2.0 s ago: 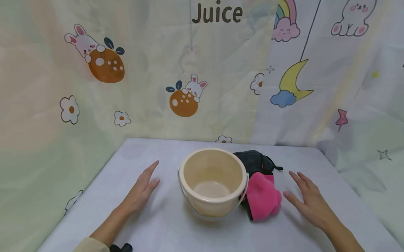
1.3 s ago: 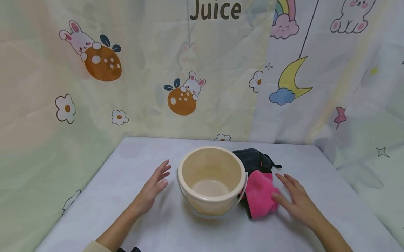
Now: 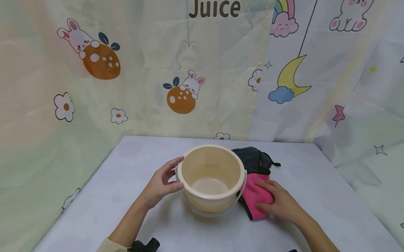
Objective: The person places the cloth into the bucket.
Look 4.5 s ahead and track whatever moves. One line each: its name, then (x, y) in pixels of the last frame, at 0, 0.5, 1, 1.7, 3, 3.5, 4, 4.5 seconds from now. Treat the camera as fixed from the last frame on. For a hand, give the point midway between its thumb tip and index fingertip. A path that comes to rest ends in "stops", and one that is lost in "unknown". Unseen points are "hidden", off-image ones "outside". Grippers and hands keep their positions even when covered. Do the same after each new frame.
pink cloth with black trim: (258, 195) (257, 195) (260, 193) (266, 179) (264, 151) (248, 147) (226, 152) (214, 160)
right hand: (257, 195) (260, 193) (263, 191) (271, 179) (274, 151) (256, 146) (234, 153) (220, 162)

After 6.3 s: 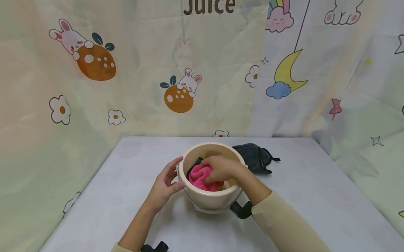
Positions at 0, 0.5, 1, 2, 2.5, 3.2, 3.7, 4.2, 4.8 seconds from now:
pink cloth with black trim: (203, 176) (210, 183) stops
right hand: (203, 178) (202, 176) (202, 167) (214, 149) (226, 140) (245, 136) (251, 145) (251, 154) (251, 158)

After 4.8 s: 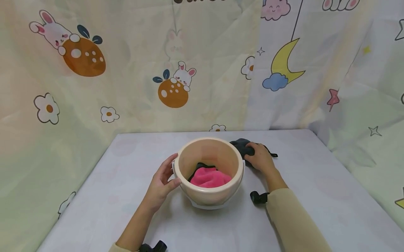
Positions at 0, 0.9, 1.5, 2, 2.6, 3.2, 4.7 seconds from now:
dark gray cloth: (244, 148) (246, 150) (253, 147) (258, 144) (254, 142) (238, 142) (203, 163)
right hand: (248, 152) (254, 153) (261, 147) (267, 141) (265, 138) (257, 136) (209, 157)

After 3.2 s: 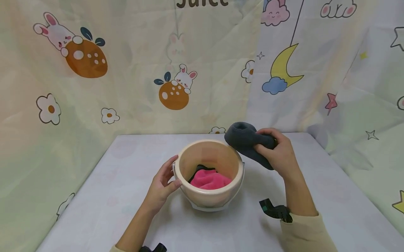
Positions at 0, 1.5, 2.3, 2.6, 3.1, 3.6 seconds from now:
dark gray cloth: (248, 141) (202, 166) (201, 175) stops
right hand: (257, 139) (209, 159) (204, 172) (205, 176) (205, 178) (202, 176)

